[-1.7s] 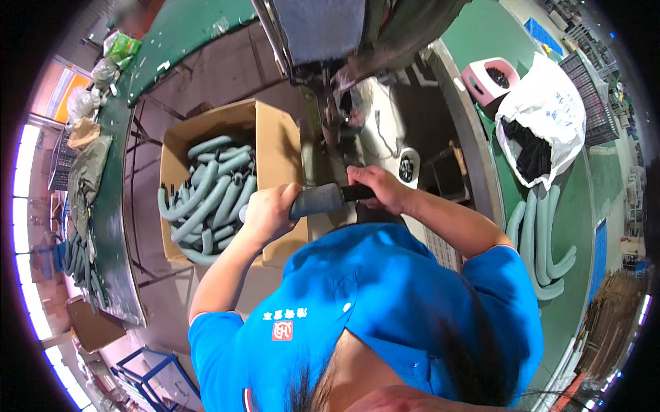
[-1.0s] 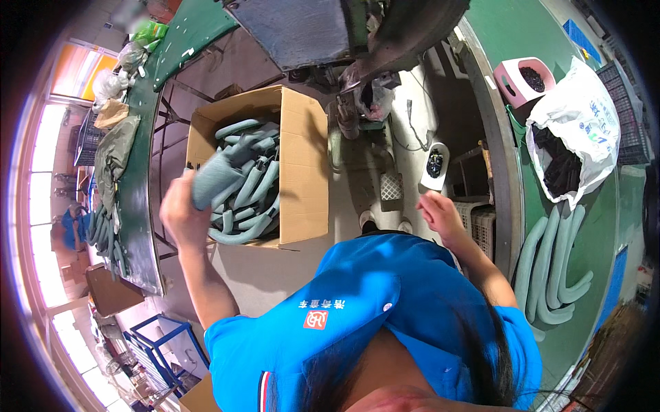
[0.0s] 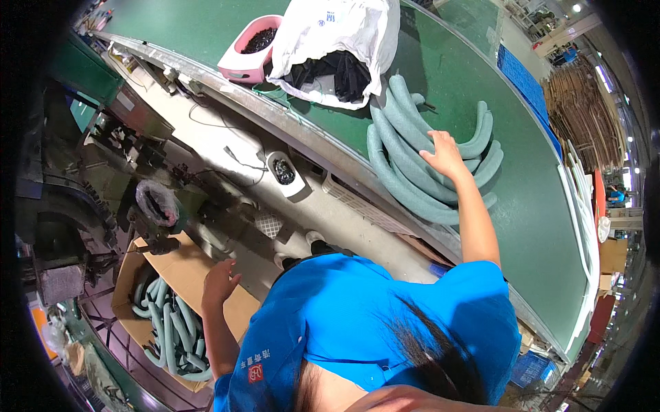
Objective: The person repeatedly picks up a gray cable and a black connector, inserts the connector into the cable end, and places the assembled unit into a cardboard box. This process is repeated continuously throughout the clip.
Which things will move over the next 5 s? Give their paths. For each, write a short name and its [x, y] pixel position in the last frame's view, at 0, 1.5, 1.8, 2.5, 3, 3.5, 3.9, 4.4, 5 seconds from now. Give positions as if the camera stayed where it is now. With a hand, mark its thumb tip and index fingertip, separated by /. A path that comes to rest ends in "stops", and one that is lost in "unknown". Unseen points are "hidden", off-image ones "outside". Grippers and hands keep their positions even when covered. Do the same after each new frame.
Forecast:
gray curved padded tube: [431, 157] [250, 247] [201, 318] [216, 292] [206, 315] [192, 329] [201, 324] [208, 325] [222, 328]
black plastic connector: hidden hidden hidden [244, 216] [216, 257] [189, 281] [191, 296] [207, 277] [203, 293]
left hand: [239, 277]/[233, 263] [237, 285]/[222, 265] [223, 319]/[195, 307] [234, 287]/[215, 273] [225, 318]/[210, 304] [210, 332]/[196, 319] [220, 328]/[212, 314] [220, 328]/[210, 315] [232, 326]/[223, 314]
right hand: [423, 151]/[432, 134] [287, 201]/[285, 192] [328, 92]/[336, 82] [245, 197]/[240, 203] [201, 232]/[211, 247] [173, 256]/[186, 269] [165, 272]/[181, 280] [210, 290]/[206, 275] [198, 298]/[205, 294]

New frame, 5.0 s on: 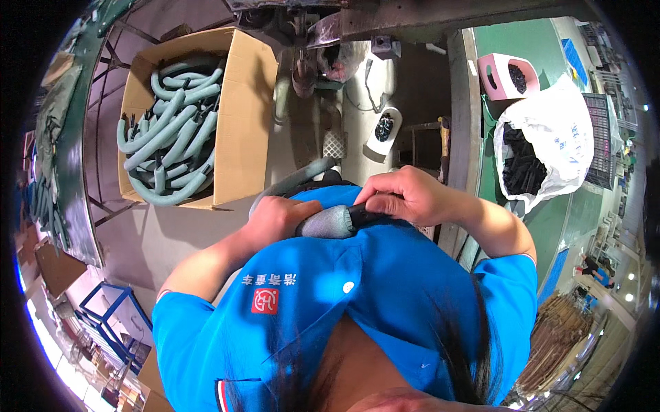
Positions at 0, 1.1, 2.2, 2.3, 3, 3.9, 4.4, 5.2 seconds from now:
gray curved padded tube: [273, 211] [238, 105] [236, 146] [236, 146] [240, 137] [243, 102] [239, 97] [224, 99]
black plastic connector: [373, 210] [312, 69] [297, 104] [298, 104] [299, 95] [325, 60] [322, 50] [319, 72]
left hand: [314, 238]/[316, 217] [251, 105]/[253, 82] [253, 154]/[247, 129] [252, 154]/[246, 130] [254, 148]/[248, 123] [267, 99]/[264, 70] [258, 92]/[257, 67] [250, 97]/[251, 71]
right hand: [372, 214]/[362, 206] [337, 47]/[335, 48] [323, 52]/[321, 54] [318, 53]/[316, 56] [327, 54]/[329, 48] [331, 40]/[330, 35] [337, 32]/[339, 44] [326, 55]/[329, 73]

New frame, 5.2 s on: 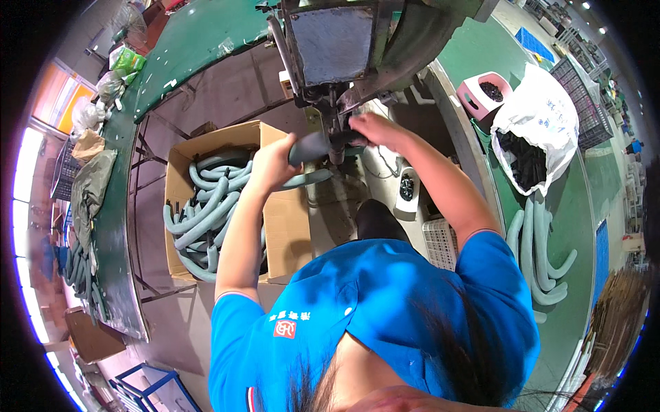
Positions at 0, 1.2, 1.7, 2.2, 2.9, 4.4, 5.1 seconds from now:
gray curved padded tube: [280, 167] [328, 231] [318, 243] [302, 256] [292, 268] [423, 220] [397, 218]
left hand: [300, 164]/[299, 143] [339, 234]/[328, 216] [329, 244]/[312, 227] [309, 243]/[292, 231] [292, 246]/[274, 239] [447, 202]/[428, 158] [413, 197]/[397, 171]
right hand: [351, 122]/[356, 136] [353, 117]/[356, 114] [346, 118]/[347, 110] [354, 116]/[355, 112] [336, 119]/[340, 125] [398, 248]/[395, 230] [395, 239]/[389, 220]

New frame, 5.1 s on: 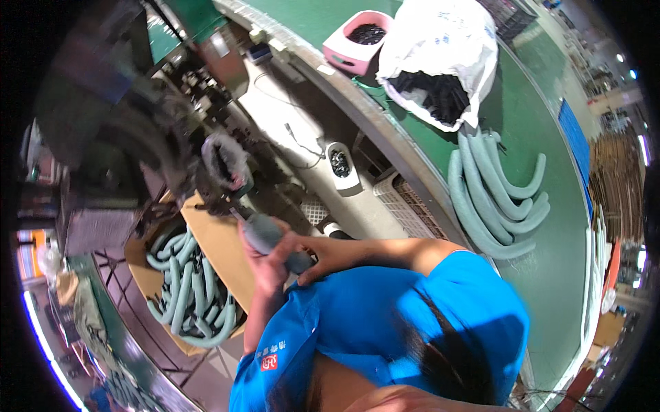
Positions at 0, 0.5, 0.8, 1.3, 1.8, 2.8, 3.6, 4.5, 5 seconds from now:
gray curved padded tube: [292, 257] [272, 280] [282, 285] [279, 278] [280, 290] [233, 274] [207, 259] [209, 255] [202, 257]
black plastic connector: hidden hidden hidden [332, 147] [264, 217] [226, 216] [211, 188] [234, 164] [227, 156]
left hand: [290, 238]/[263, 219] [286, 278]/[267, 235] [293, 282]/[271, 233] [286, 277]/[252, 243] [290, 288]/[270, 270] [231, 264]/[218, 258] [207, 245]/[199, 237] [208, 243]/[202, 236] [200, 244]/[193, 237]
right hand: [304, 273]/[295, 252] [428, 96]/[432, 92] [432, 89]/[440, 90] [327, 141]/[325, 143] [256, 199]/[258, 206] [220, 202]/[230, 206] [209, 172]/[224, 185] [232, 160]/[234, 155] [226, 153]/[227, 150]

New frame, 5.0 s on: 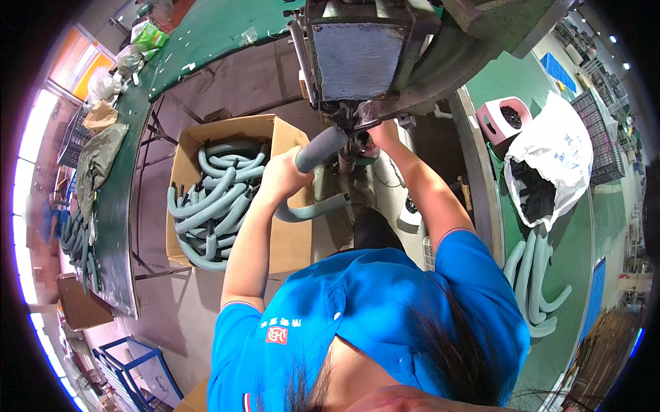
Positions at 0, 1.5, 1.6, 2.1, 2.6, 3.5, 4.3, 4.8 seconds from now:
gray curved padded tube: [287, 185] [218, 156] [218, 156] hidden hidden hidden hidden hidden
gray curved padded tube: hidden hidden hidden [527, 288] [505, 255] [381, 259] [345, 259] [315, 258]
black plastic connector: hidden hidden hidden hidden hidden [478, 233] [455, 240] [402, 249]
left hand: [309, 172]/[304, 161] [322, 244]/[319, 233] [338, 251]/[338, 242] [373, 241]/[376, 228] [502, 231]/[499, 204] [392, 271]/[394, 249] [362, 280]/[366, 257] [335, 273]/[336, 255]
right hand: [365, 123]/[367, 122] [470, 227]/[469, 225] [501, 248]/[500, 246] [527, 279]/[536, 277] [496, 263]/[508, 244] [489, 227]/[472, 227] [463, 233]/[448, 234] [408, 232]/[400, 241]

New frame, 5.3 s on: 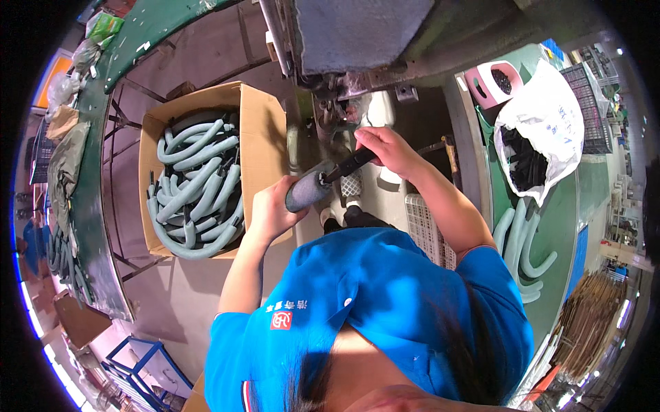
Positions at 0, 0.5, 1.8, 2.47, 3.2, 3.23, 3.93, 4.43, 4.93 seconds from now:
gray curved padded tube: [292, 199] [266, 144] [266, 151] [261, 227] [337, 215] [342, 211] [410, 141] [484, 230] [456, 247]
black plastic connector: [357, 161] [321, 105] [333, 102] [375, 241] hidden hidden hidden hidden [488, 156]
left hand: [307, 206]/[299, 182] [290, 143]/[283, 129] [287, 143]/[282, 130] [301, 251]/[306, 233] [369, 255]/[375, 230] [368, 253]/[375, 225] [423, 159]/[422, 136] [463, 240]/[458, 180] [485, 248]/[472, 209]
right hand: [359, 131]/[362, 152] [339, 78]/[339, 64] [339, 86]/[345, 77] [369, 212]/[358, 243] [396, 231]/[384, 235] [400, 231]/[388, 234] [501, 222]/[500, 208] [483, 236]/[470, 216] [423, 275]/[416, 240]

